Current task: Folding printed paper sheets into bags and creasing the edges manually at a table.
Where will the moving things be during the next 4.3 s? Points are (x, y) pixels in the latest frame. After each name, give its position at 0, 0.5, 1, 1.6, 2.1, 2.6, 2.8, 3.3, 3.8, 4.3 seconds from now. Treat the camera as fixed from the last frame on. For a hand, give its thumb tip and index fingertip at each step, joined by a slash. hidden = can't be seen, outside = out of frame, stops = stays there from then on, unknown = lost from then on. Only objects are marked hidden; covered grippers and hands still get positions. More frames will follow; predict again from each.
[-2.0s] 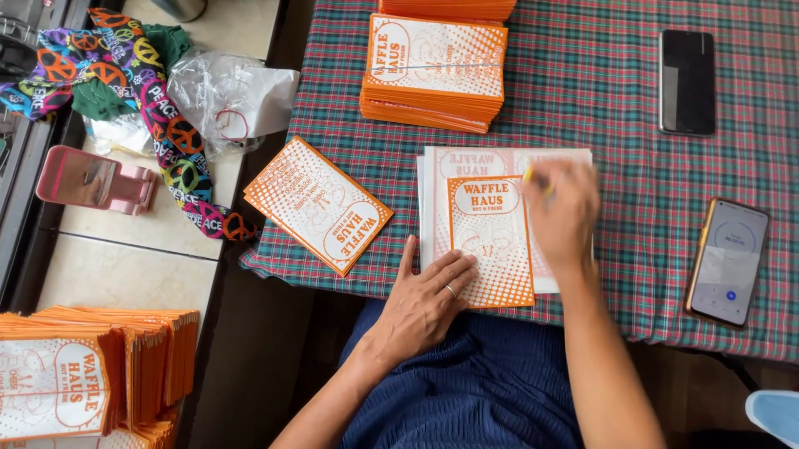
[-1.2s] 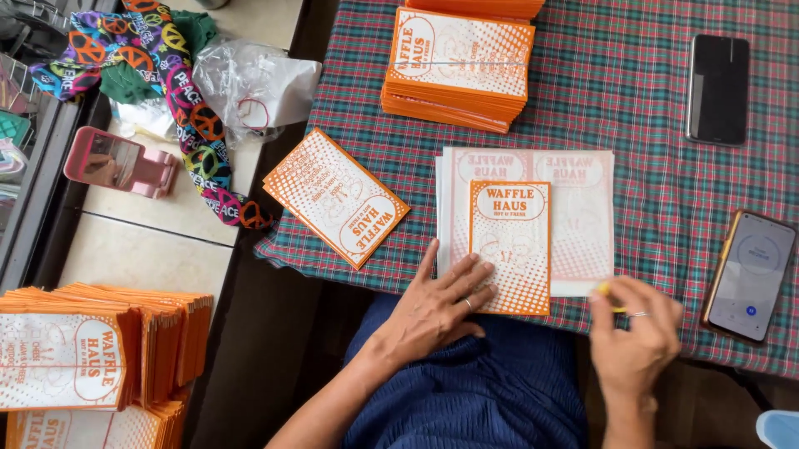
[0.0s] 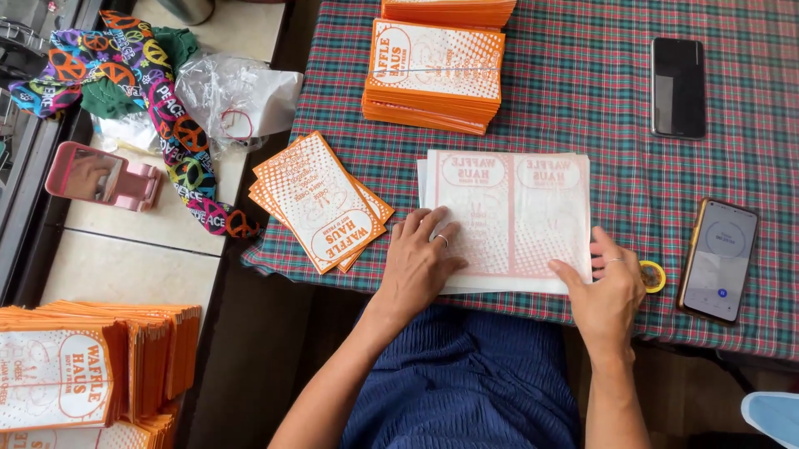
white paper sheet with reversed orange print: (512, 221) (515, 218) (517, 216) (513, 221) (509, 219) (507, 221) (508, 220) (509, 218) (514, 226) (544, 228)
left hand: (461, 261)/(457, 227) (515, 294)/(513, 266) (523, 292)/(513, 261) (509, 266)/(511, 273) (527, 281)/(514, 267) (508, 268)/(509, 273) (511, 267)/(508, 276) (516, 278)/(512, 271) (508, 283)/(512, 280) (450, 217)/(403, 176)
right hand: (554, 264)/(599, 232) (577, 251)/(597, 255) (594, 247)/(604, 249) (589, 254)/(597, 240) (585, 258)/(599, 253) (603, 244)/(594, 249) (575, 262)/(591, 254) (587, 254)/(598, 245) (605, 225)/(575, 231) (599, 270)/(616, 243)

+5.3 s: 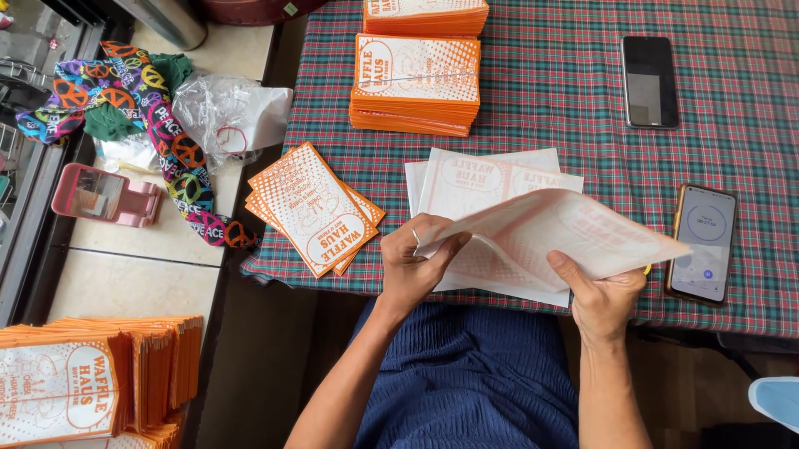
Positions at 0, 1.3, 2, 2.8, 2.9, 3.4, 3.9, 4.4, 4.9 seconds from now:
white paper sheet with reversed orange print: (537, 232) (539, 232) (515, 224) (502, 232) (502, 233) (496, 233) (494, 239) stops
left hand: (466, 234)/(462, 234) (474, 234)/(467, 238) (467, 233)/(454, 240) (461, 250)/(447, 249) (461, 248)/(450, 245) (455, 244)/(413, 208) (431, 302)/(437, 296) (425, 295)/(430, 297) (417, 294)/(411, 294)
right hand: (545, 253)/(577, 230) (541, 252)/(574, 222) (572, 242)/(578, 231) (546, 269)/(576, 255) (488, 314)/(507, 299) (496, 295)/(496, 300) (493, 295)/(494, 302) stops

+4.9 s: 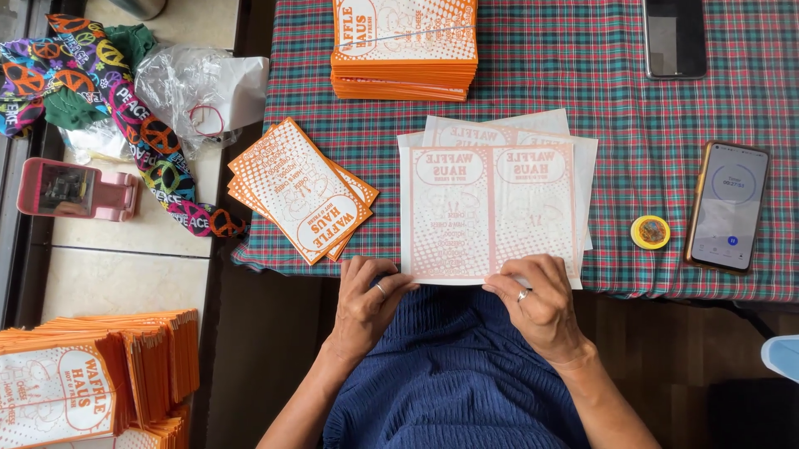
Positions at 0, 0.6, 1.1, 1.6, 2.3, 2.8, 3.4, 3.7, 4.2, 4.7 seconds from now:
left hand: (412, 280)/(406, 279) (416, 270)/(404, 277) (415, 270)/(405, 280) (415, 270)/(405, 278) (404, 270)/(406, 279) (421, 293)/(434, 278) (432, 298)/(460, 276) (435, 299)/(482, 280) (440, 300)/(489, 278) (447, 301)/(491, 274)
right hand: (487, 278)/(492, 282) (487, 268)/(492, 274) (490, 270)/(491, 272) (490, 272)/(491, 273) (490, 273)/(492, 272) (500, 273)/(503, 273) (503, 278)/(510, 272) (505, 275)/(513, 273) (524, 278)/(534, 276) (534, 277)/(545, 273)

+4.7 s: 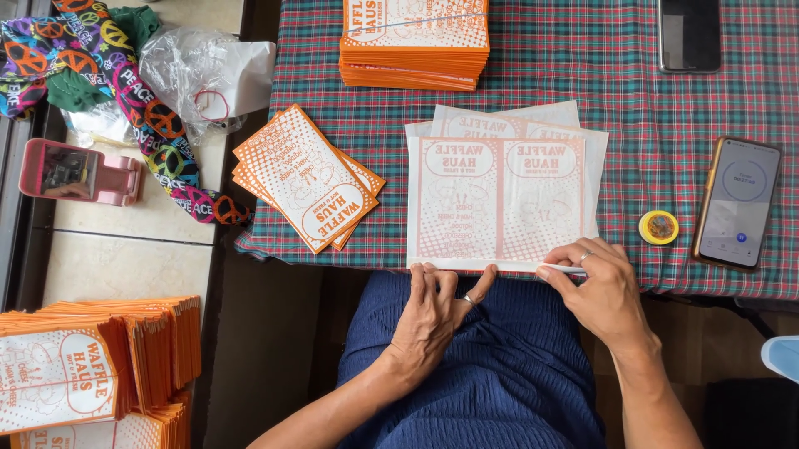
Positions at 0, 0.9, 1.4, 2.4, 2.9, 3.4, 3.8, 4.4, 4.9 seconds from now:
right hand: (540, 270)/(551, 267) (642, 234)/(655, 221) (545, 277)/(555, 273) (552, 272)/(563, 274) (556, 273)/(570, 275) (580, 274)/(584, 256) (528, 274)/(541, 275) (528, 273)/(540, 271) (543, 274)/(556, 271)

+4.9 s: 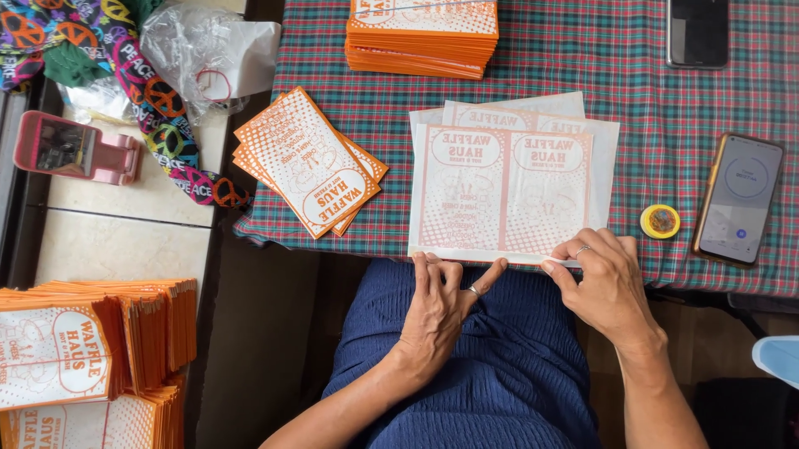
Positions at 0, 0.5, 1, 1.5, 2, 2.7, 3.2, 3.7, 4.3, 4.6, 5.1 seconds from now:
small round yellow cap: (659, 221) (659, 221) (651, 229) (608, 280) (598, 267) (501, 262) (478, 254) (471, 255) (472, 256) (478, 256) (389, 227)
left hand: (456, 288)/(506, 261) (451, 284)/(506, 261) (453, 286)/(507, 259) (456, 285)/(508, 259) (455, 285)/(506, 259) (438, 280)/(466, 252) (459, 254)/(457, 243) (452, 251)/(457, 242) (488, 277)/(468, 254) (482, 277)/(483, 259) (396, 243)/(393, 228)
right hand: (545, 265)/(558, 263) (582, 267)/(595, 271) (634, 236)/(646, 224) (592, 288)/(603, 266) (583, 275)/(596, 254) (486, 273)/(492, 251) (462, 265)/(473, 236) (456, 269)/(474, 235) (485, 270)/(492, 256) stops

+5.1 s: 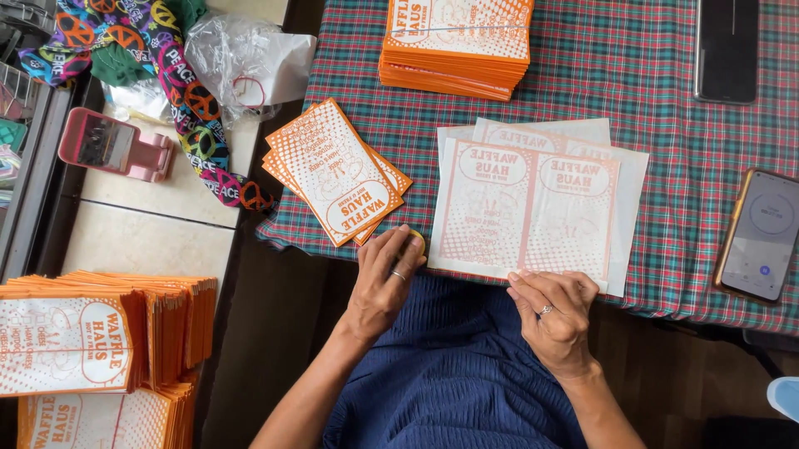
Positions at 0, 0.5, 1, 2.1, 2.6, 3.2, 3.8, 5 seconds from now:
small round yellow cap: (415, 241) (411, 247) (403, 238) stops
white paper sheet with reversed orange print: (527, 215) (527, 213) (527, 215) (556, 234) (521, 203) stops
left hand: (420, 257)/(419, 241) (416, 260)/(414, 245) (412, 249)/(406, 236) (484, 275)/(505, 255) (504, 271)/(512, 268) (502, 288)/(511, 278) (561, 295)/(550, 285) (550, 284)/(536, 284)
right hand: (508, 283)/(510, 280) (510, 284)/(509, 278) (512, 284)/(509, 280) (561, 292)/(558, 290) (590, 267)/(584, 256) (571, 296)/(578, 289) (574, 287)/(578, 288) (577, 286)/(582, 291)

